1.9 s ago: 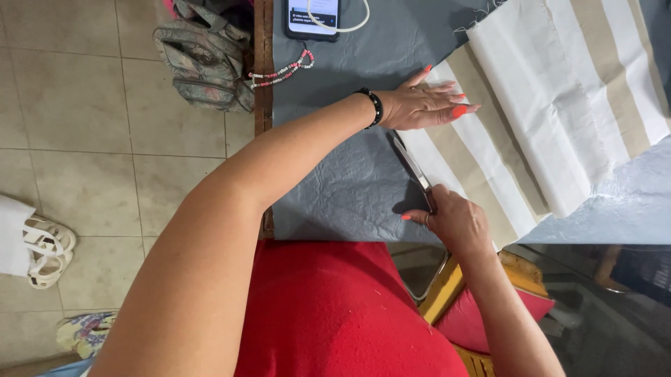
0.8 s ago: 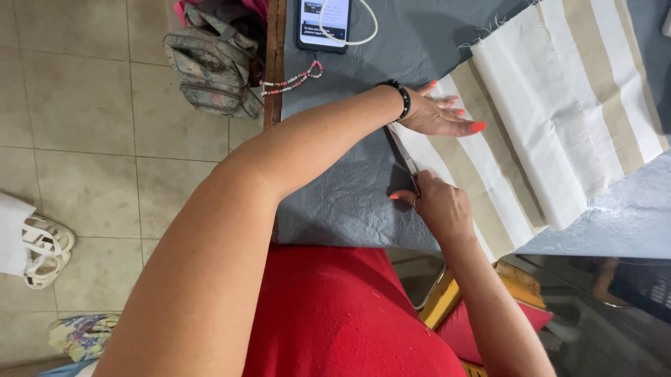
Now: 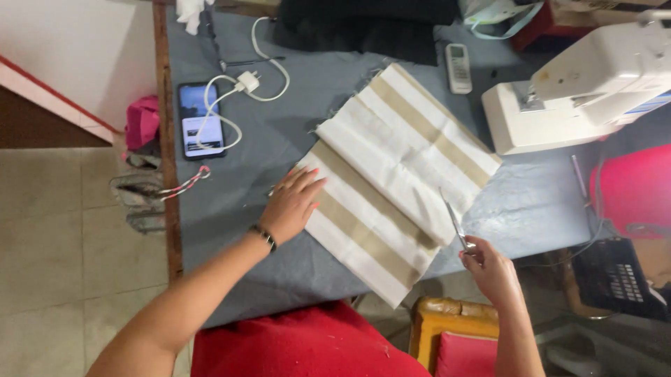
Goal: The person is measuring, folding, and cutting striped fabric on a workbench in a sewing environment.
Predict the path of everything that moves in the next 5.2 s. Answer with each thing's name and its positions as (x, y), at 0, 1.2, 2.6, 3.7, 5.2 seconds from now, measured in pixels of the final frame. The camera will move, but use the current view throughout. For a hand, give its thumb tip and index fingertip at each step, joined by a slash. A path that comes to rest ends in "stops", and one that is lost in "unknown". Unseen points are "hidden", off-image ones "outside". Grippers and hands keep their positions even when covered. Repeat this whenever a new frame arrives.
metal scissors: (458, 227) (538, 192) stops
beige striped fabric piece: (407, 152) (596, 91) (346, 195) (415, 171) (477, 215)
stack of beige striped fabric: (362, 225) (354, 201) (436, 236) (401, 286) (515, 282)
left hand: (321, 208)/(327, 184) (280, 243)/(260, 226) (270, 242)/(269, 234) (283, 198)/(258, 166) (561, 88)/(618, 47)
right hand: (463, 257)/(466, 237) (547, 78)/(573, 59) (441, 175)/(447, 176) (558, 127)/(554, 124) (450, 152)/(440, 131)

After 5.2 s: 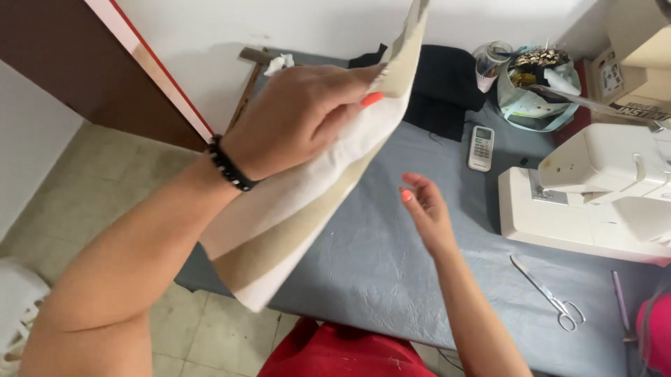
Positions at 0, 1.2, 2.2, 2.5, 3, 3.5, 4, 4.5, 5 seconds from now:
beige striped fabric piece: (315, 188) (386, 147) (388, 101) (382, 72) (331, 145) (383, 219) (375, 230) stops
stack of beige striped fabric: (299, 225) (385, 154) (399, 97) stops
left hand: (357, 102)/(386, 79) (303, 123)/(301, 114) (337, 78)/(331, 68) (382, 79)/(385, 72) (291, 145)/(274, 116) (336, 216)/(329, 186) (295, 228)/(305, 214) (294, 232)/(296, 229) (290, 189)/(274, 186)
right hand: (407, 195)/(409, 178) (487, 156)/(498, 152) (408, 126)/(416, 118) (360, 121)/(403, 75) (328, 93)/(322, 94) (477, 226)/(476, 224) (471, 257)/(472, 247) (467, 261)/(457, 252) (487, 215)/(493, 224)

